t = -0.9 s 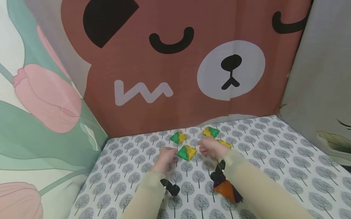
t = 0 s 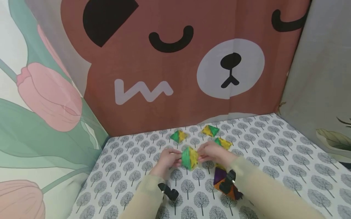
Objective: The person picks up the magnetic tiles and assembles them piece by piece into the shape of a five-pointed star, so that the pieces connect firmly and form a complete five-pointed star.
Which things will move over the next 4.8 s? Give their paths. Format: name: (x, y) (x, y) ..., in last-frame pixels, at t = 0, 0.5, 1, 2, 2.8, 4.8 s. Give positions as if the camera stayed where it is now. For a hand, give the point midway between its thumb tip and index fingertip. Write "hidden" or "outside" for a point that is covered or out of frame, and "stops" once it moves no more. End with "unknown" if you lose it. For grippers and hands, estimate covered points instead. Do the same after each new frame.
purple and orange magnetic tile base assembly: (224, 183) (224, 183) (224, 183) (224, 183) (224, 183) (232, 182)
green and yellow magnetic tile pyramid: (189, 158) (201, 172) (207, 175) (212, 179) stops
left hand: (183, 155) (199, 162) (210, 166) (209, 166) (216, 167) (213, 168)
right hand: (200, 154) (207, 164) (210, 170) (217, 188) (218, 192) (256, 181)

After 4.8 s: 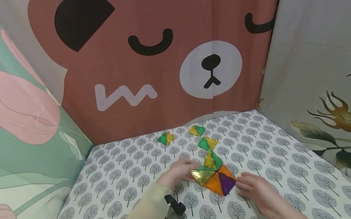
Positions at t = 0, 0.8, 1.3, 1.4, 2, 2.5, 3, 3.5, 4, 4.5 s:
purple and orange magnetic tile base assembly: (218, 179) (208, 179) stops
green and yellow magnetic tile pyramid: (202, 176) (196, 186) (194, 188) stops
green and yellow magnetic tile pyramid: (208, 144) (208, 144) (208, 144) (208, 144) (205, 145) (204, 147) (203, 156) (202, 160) stops
left hand: (201, 167) (190, 184) (183, 143) (187, 141) (196, 139) (197, 145) (194, 154) (195, 160) (195, 161) (192, 163)
right hand: (240, 175) (224, 159) (224, 140) (222, 139) (216, 143) (215, 146) (213, 157) (213, 162) (212, 163) (222, 173)

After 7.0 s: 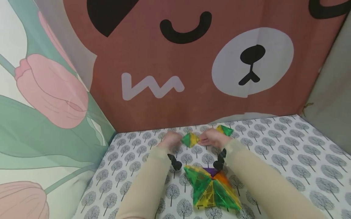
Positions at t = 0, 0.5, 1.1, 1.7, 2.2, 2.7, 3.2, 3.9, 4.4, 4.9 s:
green and yellow magnetic tile pyramid: (190, 140) (195, 147) (209, 158) (211, 164) (209, 165) stops
green and yellow magnetic tile pyramid: (225, 130) (225, 130) (225, 130) (225, 130) (225, 130) (226, 138) (226, 147) (239, 173) (240, 176) (241, 172)
left hand: (184, 139) (189, 146) (201, 156) (204, 163) (204, 164) (202, 150) (208, 146) (230, 170) (233, 174) (236, 162)
right hand: (202, 136) (205, 143) (220, 156) (222, 165) (219, 166) unknown

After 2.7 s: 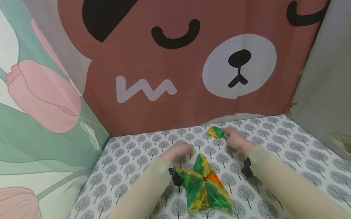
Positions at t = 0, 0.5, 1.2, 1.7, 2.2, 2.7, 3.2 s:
green and yellow magnetic tile pyramid: (217, 139) (218, 146) (231, 172) (233, 174) (234, 171) (221, 174) (220, 177)
left hand: (195, 151) (201, 146) (222, 168) (225, 172) (227, 160) (221, 163) (221, 166)

